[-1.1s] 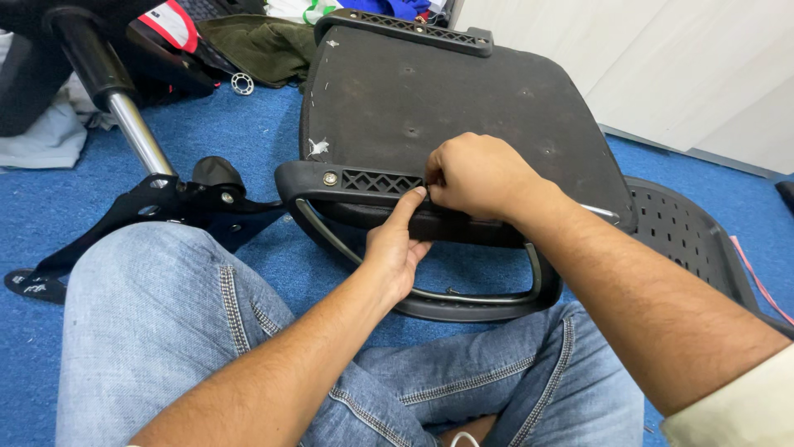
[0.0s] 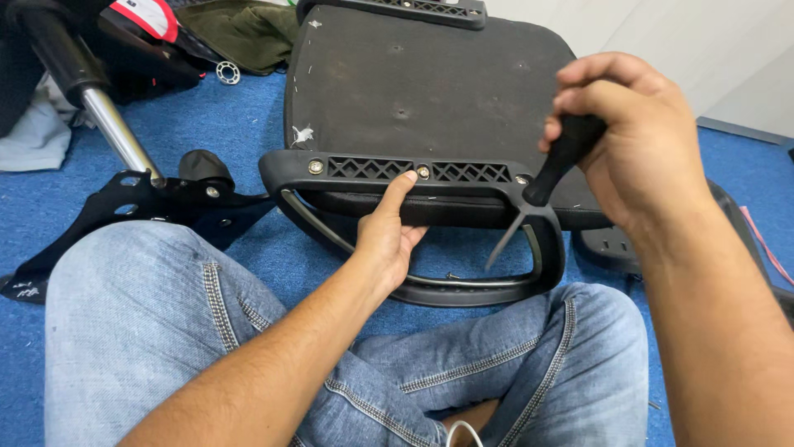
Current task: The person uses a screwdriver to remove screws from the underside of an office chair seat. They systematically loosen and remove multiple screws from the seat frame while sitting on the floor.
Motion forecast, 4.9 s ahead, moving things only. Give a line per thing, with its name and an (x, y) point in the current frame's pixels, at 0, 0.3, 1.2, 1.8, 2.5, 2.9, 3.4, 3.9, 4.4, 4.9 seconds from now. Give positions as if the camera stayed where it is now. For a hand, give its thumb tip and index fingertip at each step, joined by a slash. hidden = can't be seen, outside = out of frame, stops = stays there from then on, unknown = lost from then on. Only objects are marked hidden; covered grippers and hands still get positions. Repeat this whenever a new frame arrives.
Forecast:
black-handled screwdriver: (543, 186) (574, 159) (518, 208) (445, 273) (465, 291) (475, 318) (394, 316) (406, 307) (535, 289) (596, 286)
black office chair seat: (434, 106) (443, 103) (454, 103) (459, 107) (456, 106) (451, 105) (452, 107) (458, 107) (458, 108) (465, 105)
small metal screw: (424, 171) (424, 171) (424, 171) (428, 172) (413, 328) stops
right hand: (572, 97)/(568, 78) (686, 118)/(700, 105) (552, 219)/(572, 190) (438, 323)/(435, 318) (468, 340)/(464, 340) (473, 344)/(465, 336) (404, 331)/(412, 322) (420, 308)/(415, 307) (542, 314)/(533, 287) (595, 310)/(591, 299)

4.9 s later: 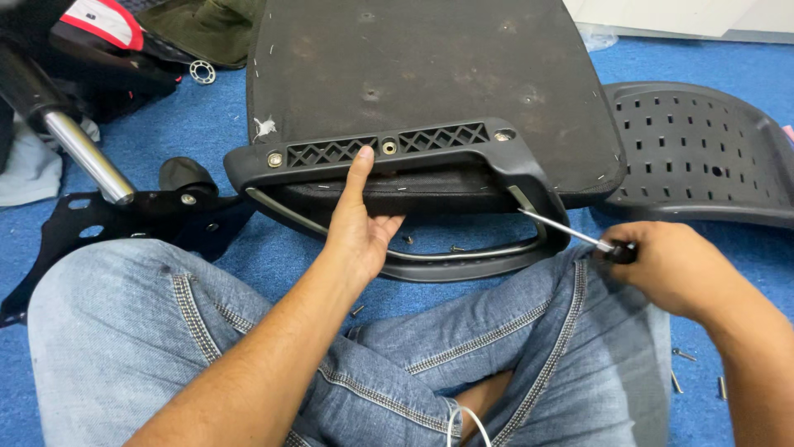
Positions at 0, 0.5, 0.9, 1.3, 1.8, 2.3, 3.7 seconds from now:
black-handled screwdriver: (608, 247) (703, 223) (524, 220) (467, 206) (589, 111) (531, 118) (511, 108)
black plastic loop armrest: (391, 161) (382, 160) (387, 160) (402, 161) (397, 159) (380, 163) (356, 165)
black office chair seat: (428, 72) (425, 62) (426, 63) (433, 70) (424, 90) (422, 99) (421, 103)
left hand: (365, 154)/(386, 165) (365, 152)/(382, 154) (367, 151)/(384, 153) (379, 153)/(399, 160) (380, 177)/(396, 184) (392, 201)/(400, 204) (458, 133)/(473, 140)
right hand: (608, 274)/(604, 262) (680, 242)/(686, 231) (495, 223)/(490, 226) (435, 177)/(427, 198) (544, 111)/(544, 132) (504, 131)/(502, 144) (483, 130)/(495, 126)

